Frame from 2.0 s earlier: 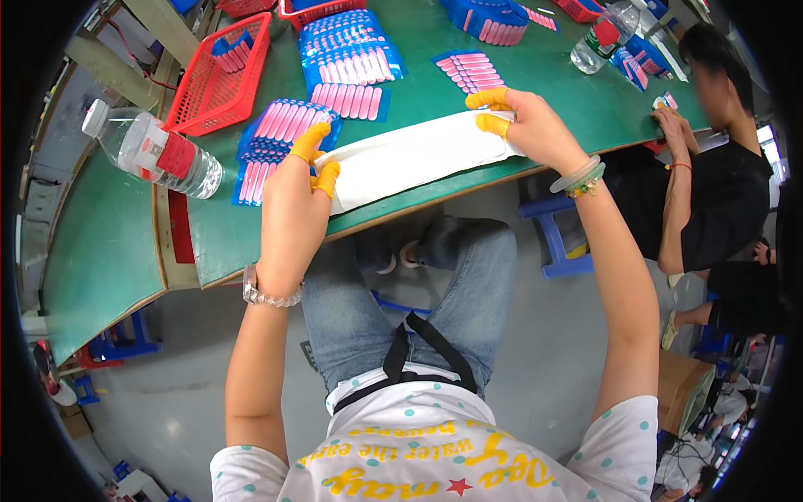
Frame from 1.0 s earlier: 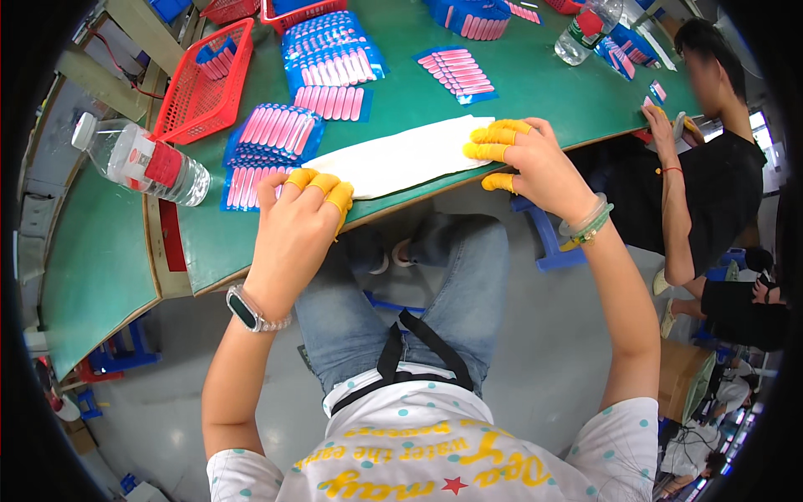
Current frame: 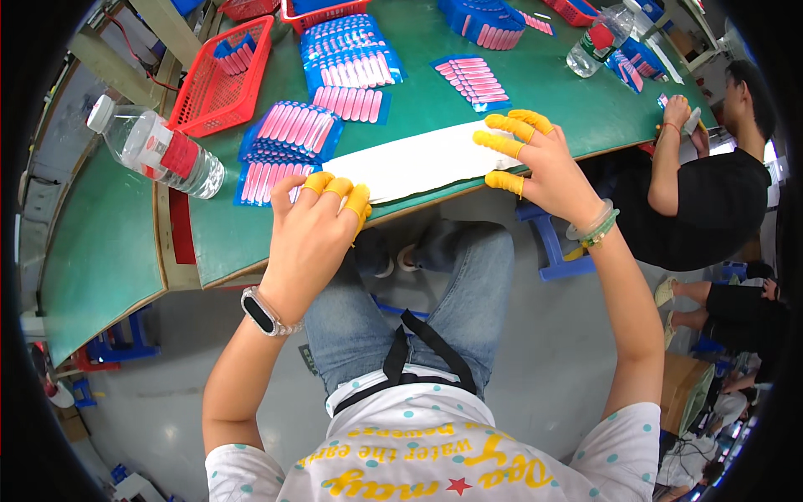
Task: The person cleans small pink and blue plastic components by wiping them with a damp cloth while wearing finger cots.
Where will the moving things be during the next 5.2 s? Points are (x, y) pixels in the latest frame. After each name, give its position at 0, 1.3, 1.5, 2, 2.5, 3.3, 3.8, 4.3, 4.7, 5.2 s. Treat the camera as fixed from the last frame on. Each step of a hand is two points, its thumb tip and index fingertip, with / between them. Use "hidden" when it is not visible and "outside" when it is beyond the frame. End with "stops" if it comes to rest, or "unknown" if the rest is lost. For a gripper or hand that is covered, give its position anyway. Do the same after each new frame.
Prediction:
white wiping cloth: (417, 162) (446, 153) (470, 150) (479, 148) (447, 152) (443, 145) (442, 144) (452, 140) (447, 147) (446, 145)
left hand: (356, 211)/(357, 190) (382, 160)/(382, 117) (436, 141)/(434, 95) (437, 176)/(434, 143) (396, 164)/(401, 130) (433, 165)/(437, 150) (428, 156)/(432, 135) (427, 155)/(430, 134) (435, 151)/(440, 126) (424, 157)/(429, 133)
right hand: (493, 172)/(485, 142) (513, 137)/(504, 99) (505, 132)/(498, 97) (508, 125)/(503, 87) (469, 150)/(472, 104) (460, 165)/(456, 150) (464, 169)/(454, 148) (471, 145)/(472, 118) (462, 151)/(462, 141) (457, 168)/(458, 139)

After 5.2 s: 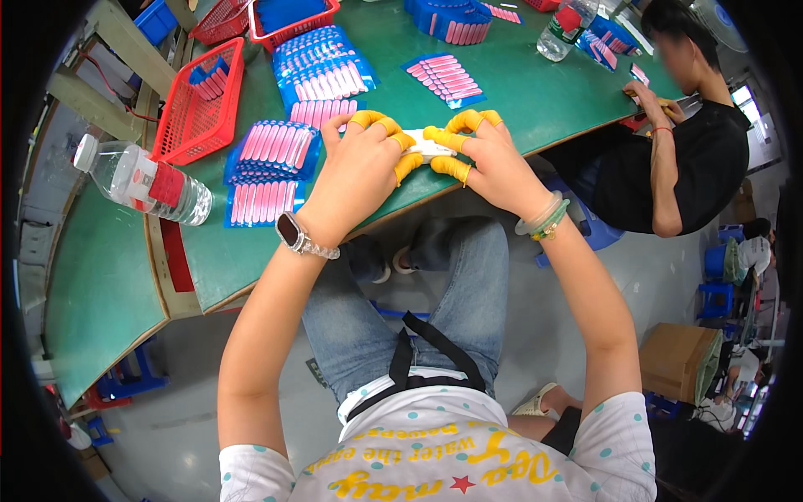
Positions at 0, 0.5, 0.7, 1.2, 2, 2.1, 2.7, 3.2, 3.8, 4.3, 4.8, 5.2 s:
white wiping cloth: (425, 146) (427, 145) (418, 146) (423, 149) (425, 187) (421, 201) (386, 261) (451, 250) (459, 223) (432, 224) (413, 250) (420, 249)
clear bottle with red label and white cap: (147, 182) (147, 182) (147, 182) (147, 182) (147, 182) (147, 182) (147, 182) (147, 182) (147, 182) (154, 181) (281, 222) (263, 206)
left hand: (406, 159)/(407, 136) (404, 146)/(402, 136) (400, 156)/(399, 141) (400, 149)/(401, 137) (403, 201)/(406, 178) (411, 224)/(406, 195) (403, 270)/(393, 245) (421, 284)/(405, 235) (344, 269)/(300, 228) (200, 184)/(139, 170) (266, 231)/(231, 192) (250, 217)/(251, 181)
right hand: (439, 167)/(437, 138) (447, 148)/(449, 145) (448, 155)/(448, 145) (441, 150)/(434, 138) (446, 180)/(433, 166) (445, 197)/(426, 178) (417, 291)/(404, 260) (442, 288)/(424, 228) (477, 223)/(465, 187) (447, 218)/(436, 191) (423, 252)/(423, 205) (430, 239)/(423, 205)

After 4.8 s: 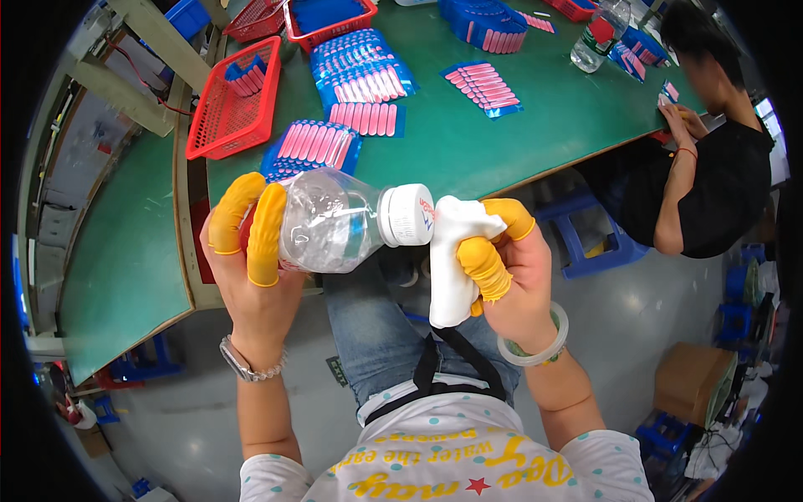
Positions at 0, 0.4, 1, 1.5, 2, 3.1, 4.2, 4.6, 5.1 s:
white wiping cloth: (454, 257) (460, 256) (469, 242) (478, 213) (472, 183) (497, 115) (431, 150) (412, 173) (437, 150)
clear bottle with red label and white cap: (320, 222) (304, 205) (305, 211) (314, 220) (324, 220) (185, 161) stops
blue sheet with pink strips: (364, 119) (364, 119) (364, 119) (364, 119) (364, 119) (364, 119) (440, 177) (427, 194) (436, 174)
left hand: (303, 230)/(271, 189) (288, 215)/(294, 180) (295, 222)/(288, 187) (285, 225)/(268, 185) (309, 228)/(308, 185) (208, 201)/(155, 196) (441, 244)/(455, 190) (433, 241)/(451, 196) (428, 236)/(412, 180)
right hand: (464, 259)/(465, 214) (470, 247)/(464, 213) (479, 217)/(470, 194) (489, 186)/(479, 165) (489, 155)/(471, 155) (519, 97)/(508, 97) (424, 133)/(433, 123) (414, 158)/(413, 143) (433, 135)/(440, 126)

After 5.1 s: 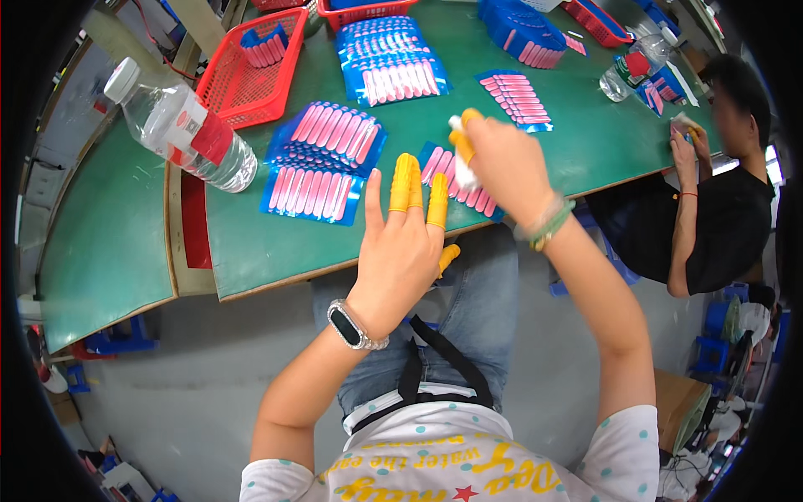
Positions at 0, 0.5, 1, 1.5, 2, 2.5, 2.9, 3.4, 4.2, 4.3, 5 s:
white wiping cloth: (463, 157) (503, 167) (494, 202) (484, 230) (520, 139) (531, 140) (546, 141) (543, 141) (540, 138) stops
blue sheet with pink strips: (459, 182) (464, 180) (458, 178) (463, 179) (334, 129) stops
fanned stack of blue and pink sheets: (390, 59) (390, 59) (390, 59) (390, 59) (390, 59) (400, 67) (410, 70) (452, 94) (446, 78) stops
blue sheet with pink strips: hidden hidden hidden hidden hidden hidden hidden (370, 80) (375, 75) (375, 76) (372, 49)
left hand: (441, 246)/(434, 185) (444, 244)/(451, 188) (446, 249)/(463, 199) (447, 247)/(462, 193) (356, 185)/(339, 135) (416, 24)/(371, 8) (424, 37)/(388, 13) (480, 58)/(443, 29) (363, 94)/(350, 60) (372, 93)/(356, 58) (361, 57)/(369, 24)
right hand: (462, 141)/(470, 132) (500, 156)/(506, 147) (498, 187)/(509, 183) (485, 218)/(499, 211) (526, 120)/(525, 124) (539, 122)/(538, 124) (559, 127)/(556, 129) (556, 126)/(553, 129) (555, 124)/(552, 125) stops

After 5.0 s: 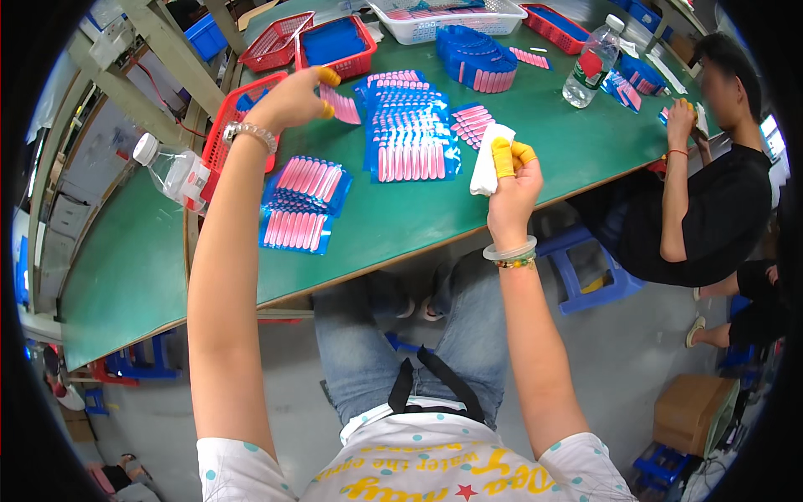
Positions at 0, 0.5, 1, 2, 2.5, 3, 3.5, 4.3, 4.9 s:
white wiping cloth: (489, 159) (505, 159) (410, 207) (404, 238) (428, 241) (463, 222) (497, 170) (398, 228) (431, 195)
blue sheet with pink strips: (339, 105) (414, 211) (410, 223) (403, 216) (411, 219) (427, 223) (325, 178) stops
blue sheet with pink strips: (412, 162) (412, 162) (412, 162) (412, 162) (412, 162) (412, 162) (412, 162) (409, 238) (415, 214)
left hand: (331, 114)/(337, 83) (373, 226)/(408, 203) (413, 291)/(424, 248) (399, 282)/(386, 236) (399, 285)/(411, 243) (413, 290)/(407, 243) (368, 218)/(347, 181) (431, 282)/(436, 245) (429, 279)/(429, 234)
right hand: (498, 145)/(498, 144) (516, 144)/(516, 146) (400, 188)/(408, 177) (405, 227)/(412, 219) (429, 235)/(437, 227) (455, 211)/(469, 204) (499, 153)/(500, 155) (387, 213)/(399, 202) (421, 184)/(431, 176)

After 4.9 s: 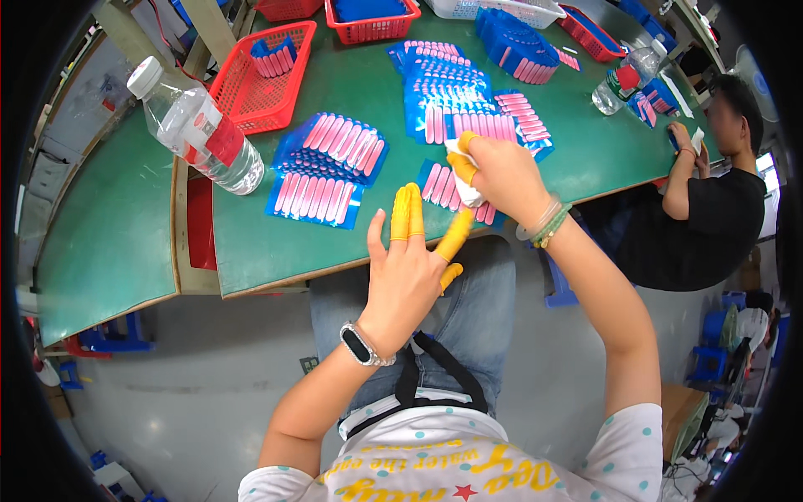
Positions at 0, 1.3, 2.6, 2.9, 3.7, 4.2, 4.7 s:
white wiping cloth: (464, 176) (493, 220) (521, 160) (482, 166) (469, 171) (506, 185) (511, 195)
blue sheet with pink strips: (457, 195) (460, 191) (339, 134) stops
blue sheet with pink strips: (484, 128) (484, 128) (496, 133) (486, 187) (473, 192) (478, 190) (478, 187)
left hand: (454, 264)/(461, 216) (444, 260)/(456, 214) (483, 194)/(468, 156) (469, 252)/(484, 208) (455, 247)/(439, 197) (455, 252)/(459, 198) (456, 249)/(471, 193)
right hand: (455, 163)/(466, 156) (492, 206)/(504, 198) (529, 142)/(529, 149) (477, 149)/(485, 151) (462, 163)/(475, 159) (502, 180)/(512, 175) (513, 184)/(523, 186)

